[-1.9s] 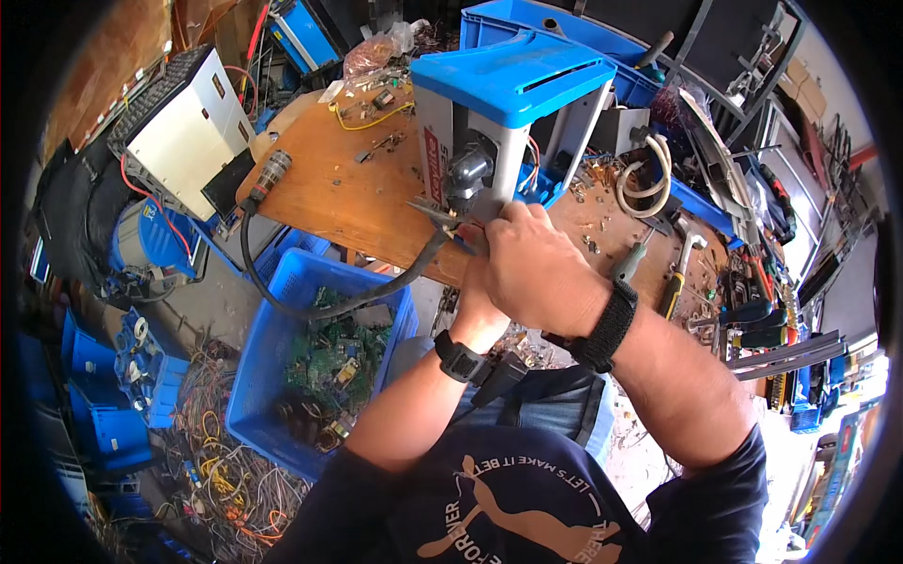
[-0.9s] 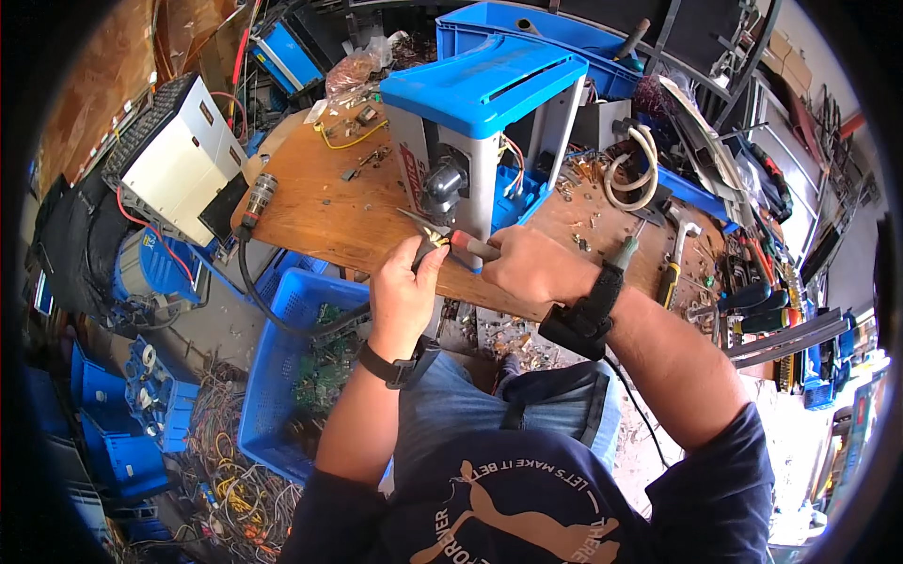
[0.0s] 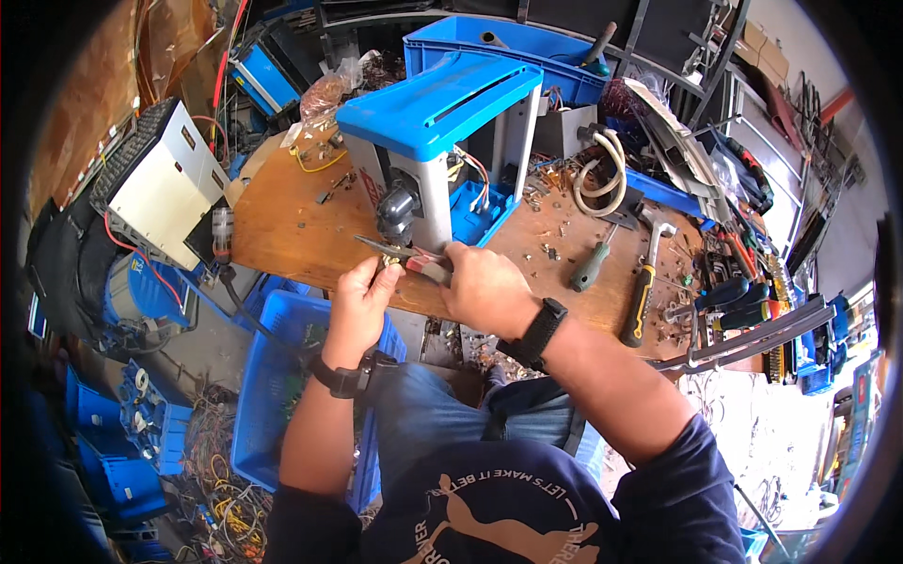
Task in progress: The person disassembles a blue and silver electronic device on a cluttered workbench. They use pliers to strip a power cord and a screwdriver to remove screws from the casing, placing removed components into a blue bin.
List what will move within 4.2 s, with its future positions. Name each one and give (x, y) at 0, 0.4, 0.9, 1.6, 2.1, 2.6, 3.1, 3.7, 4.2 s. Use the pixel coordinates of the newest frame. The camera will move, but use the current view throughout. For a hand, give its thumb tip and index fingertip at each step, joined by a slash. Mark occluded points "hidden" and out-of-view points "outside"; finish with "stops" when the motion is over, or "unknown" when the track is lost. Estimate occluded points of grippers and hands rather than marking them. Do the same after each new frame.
thick black cable with metal connector: (275, 343) (383, 275) (389, 271) (386, 264) (378, 267) (381, 268) (295, 365) (182, 378) hidden
red-handled long-nose pliers: (412, 258) (413, 265) (425, 265) (408, 257) (401, 256) (404, 263) (511, 290) (534, 245) (534, 245)
left hand: (398, 266)/(398, 272) (403, 273)/(396, 266) (396, 276)/(395, 286) (399, 268)/(390, 277) (384, 269)/(380, 290) (388, 275)/(385, 288) (243, 271)/(267, 294) (35, 244)/(68, 237) unknown
right hand: (445, 284)/(455, 268) (450, 300)/(445, 271) (464, 294)/(459, 261) (463, 289)/(423, 255) (445, 297)/(444, 285) (416, 300)/(430, 302) (509, 325)/(506, 324) (603, 235)/(604, 207) (344, 399)/(339, 354)

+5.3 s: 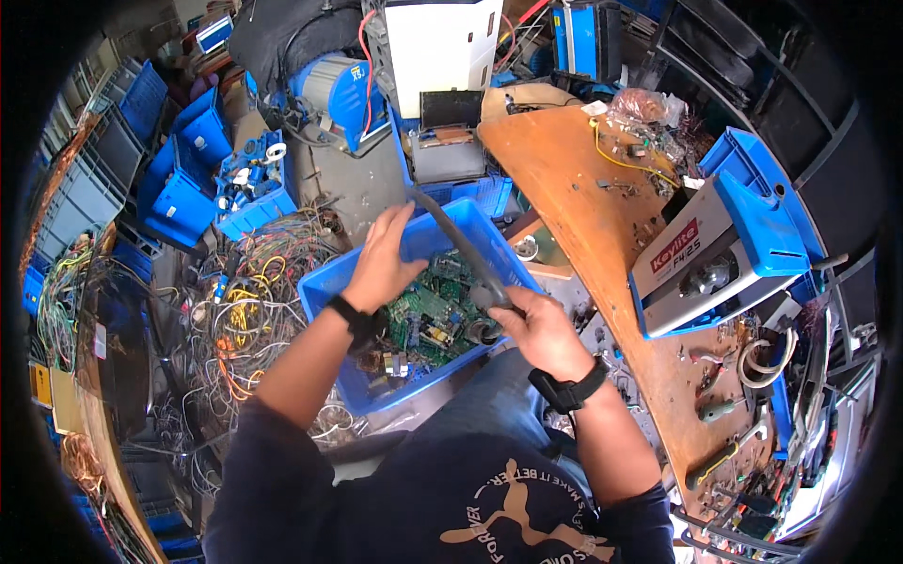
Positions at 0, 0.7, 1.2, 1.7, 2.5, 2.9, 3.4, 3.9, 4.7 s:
thick black cable with metal connector: (449, 230) (477, 238) (509, 207) (473, 180) (266, 148) (260, 128) (272, 122) (407, 127) (442, 88)
black connector nut: (484, 296) hidden hidden hidden hidden hidden (328, 228) (387, 247) (492, 282)
left hand: (419, 266)/(410, 206) (436, 287)/(419, 233) (459, 326)/(436, 262) (458, 267)/(451, 262) (289, 198)/(306, 207) (284, 197)/(298, 213) (314, 204)/(336, 203) (406, 204)/(425, 226) (485, 238)/(498, 261)
right hand: (494, 315)/(503, 309) (521, 302)/(518, 293) (536, 274)/(529, 279) (455, 264)/(464, 248) (585, 431)/(587, 423) (572, 432)/(578, 423) (571, 434)/(576, 426) (579, 406)/(590, 382) (607, 326)/(578, 315)

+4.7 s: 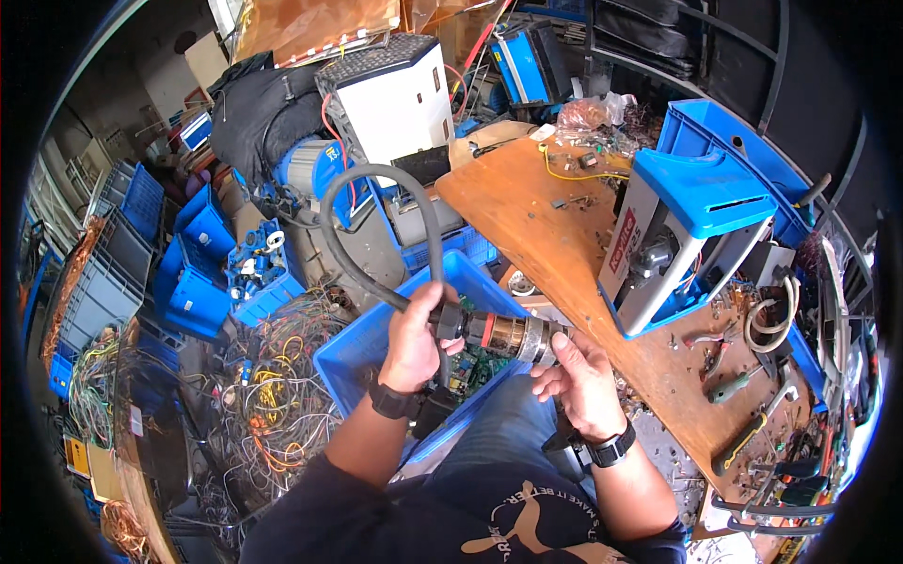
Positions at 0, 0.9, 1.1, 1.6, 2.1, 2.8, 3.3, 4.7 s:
thick black cable with metal connector: (364, 171) (474, 128) (505, 122) (515, 149) (520, 179) (572, 178) (571, 228) (551, 228)
black connector nut: (447, 321) (494, 355) (503, 365) (488, 356) (500, 348) (586, 354) (576, 388) hidden
left hand: (431, 285)/(451, 302) (499, 350)/(499, 340) (512, 352)/(513, 346) (501, 339)/(510, 340) (482, 354)/(486, 325) (398, 125)/(405, 116) (498, 159)/(496, 158) (458, 356)/(462, 336)
right hand: (560, 336)/(543, 333) (530, 400)/(527, 358) (513, 416)/(504, 378) (497, 400)/(500, 379) (515, 390)/(493, 380) (576, 376)/(560, 378) (560, 404)/(549, 413) (493, 365)/(497, 346)

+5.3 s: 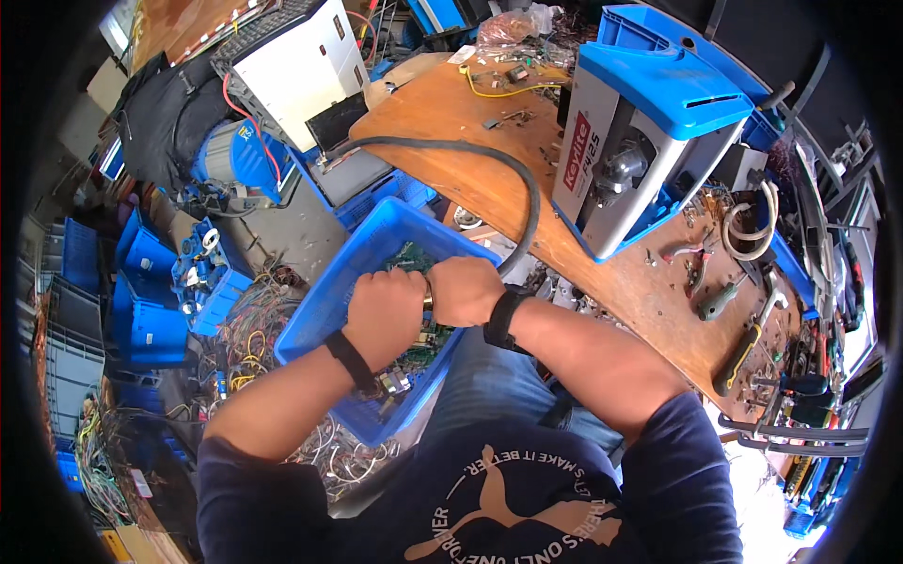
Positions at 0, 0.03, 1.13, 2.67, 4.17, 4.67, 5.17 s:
thick black cable with metal connector: (501, 157) (500, 156) (496, 166) (390, 110) (482, 255) (477, 264) (504, 265)
black connector nut: hidden hidden (463, 313) hidden (465, 316) (475, 268) (508, 261)
left hand: (409, 302)/(406, 297) (409, 303)/(406, 298) (433, 347)/(419, 337) (485, 361)/(465, 318) (425, 397)/(417, 380) (437, 393)/(426, 383) (475, 386)/(465, 382)
right hand: (446, 305)/(448, 301) (444, 305)/(447, 301) (511, 286)/(517, 269) (445, 309)/(421, 293) (481, 309)/(469, 309) (507, 301)/(512, 286) (472, 351)/(467, 345)

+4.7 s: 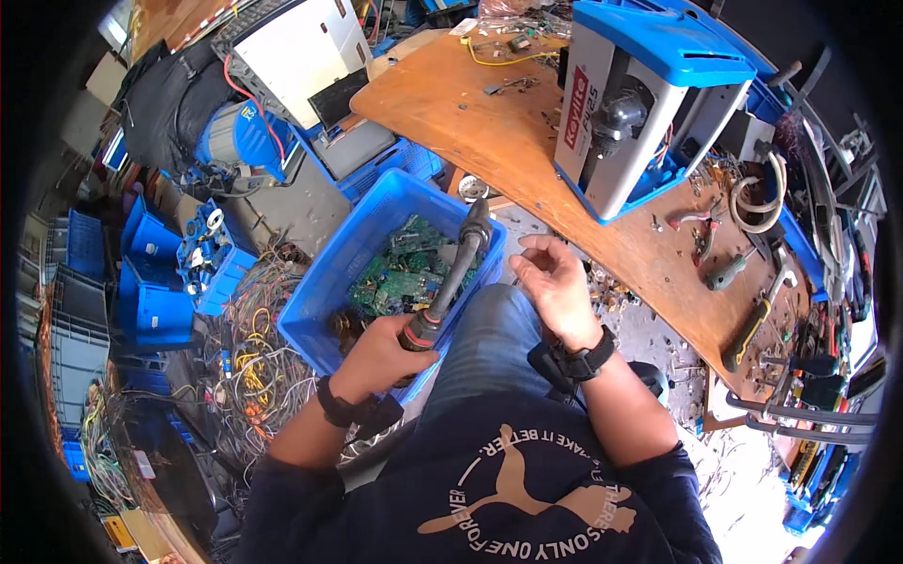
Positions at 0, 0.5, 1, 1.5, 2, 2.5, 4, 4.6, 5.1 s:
thick black cable with metal connector: (477, 226) (504, 224) (514, 228) (515, 223) (518, 221) (514, 224) (485, 209) (423, 173) (432, 122)
black connector nut: (476, 230) (508, 220) (519, 223) (517, 218) hidden hidden hidden hidden hidden
left hand: (436, 358)/(425, 349) (474, 350)/(464, 346) (477, 356)/(469, 322) (463, 365)/(456, 353) (461, 364)/(453, 347) (461, 379)/(453, 337) (408, 335)/(411, 333) (424, 305)/(419, 310) (438, 291)/(439, 273)
right hand: (508, 263)/(513, 249) (470, 311)/(466, 307) (462, 296)/(469, 308) (457, 300)/(460, 306) (467, 293)/(462, 301) (469, 287)/(464, 312) (474, 321)/(469, 316) (463, 341)/(450, 324) (440, 444)/(400, 395)

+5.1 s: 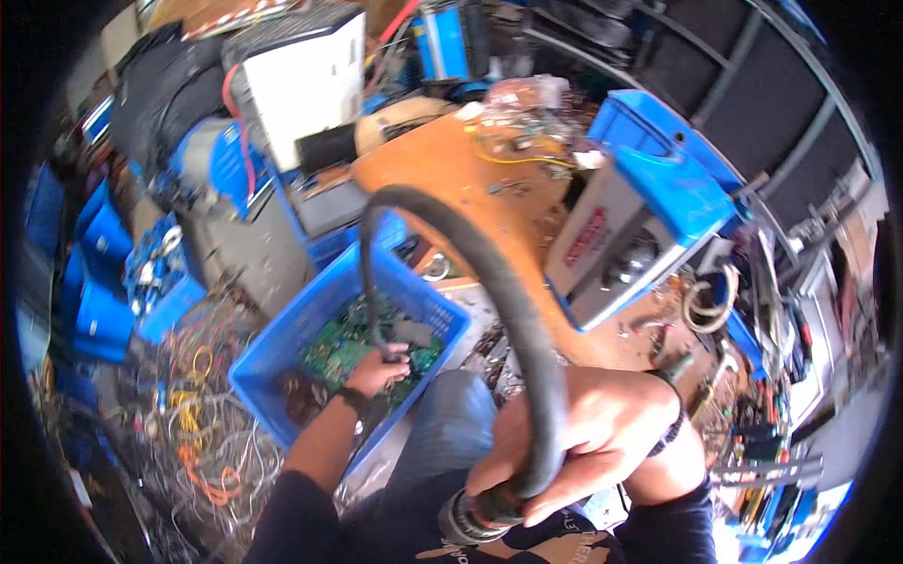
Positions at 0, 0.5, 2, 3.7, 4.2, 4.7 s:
thick black cable with metal connector: (444, 219) (458, 198) (437, 364) (554, 442) (565, 446) (373, 395)
left hand: (405, 371)/(404, 353) (332, 342)/(328, 334) (432, 378)/(409, 360) (277, 270)/(275, 290) (315, 302)/(307, 319) (366, 369)/(359, 369)
right hand: (532, 519)/(480, 488) (529, 415)/(512, 405) (487, 394)/(490, 367) (563, 461)/(565, 451) (558, 462)/(561, 449) (561, 455)/(565, 429)

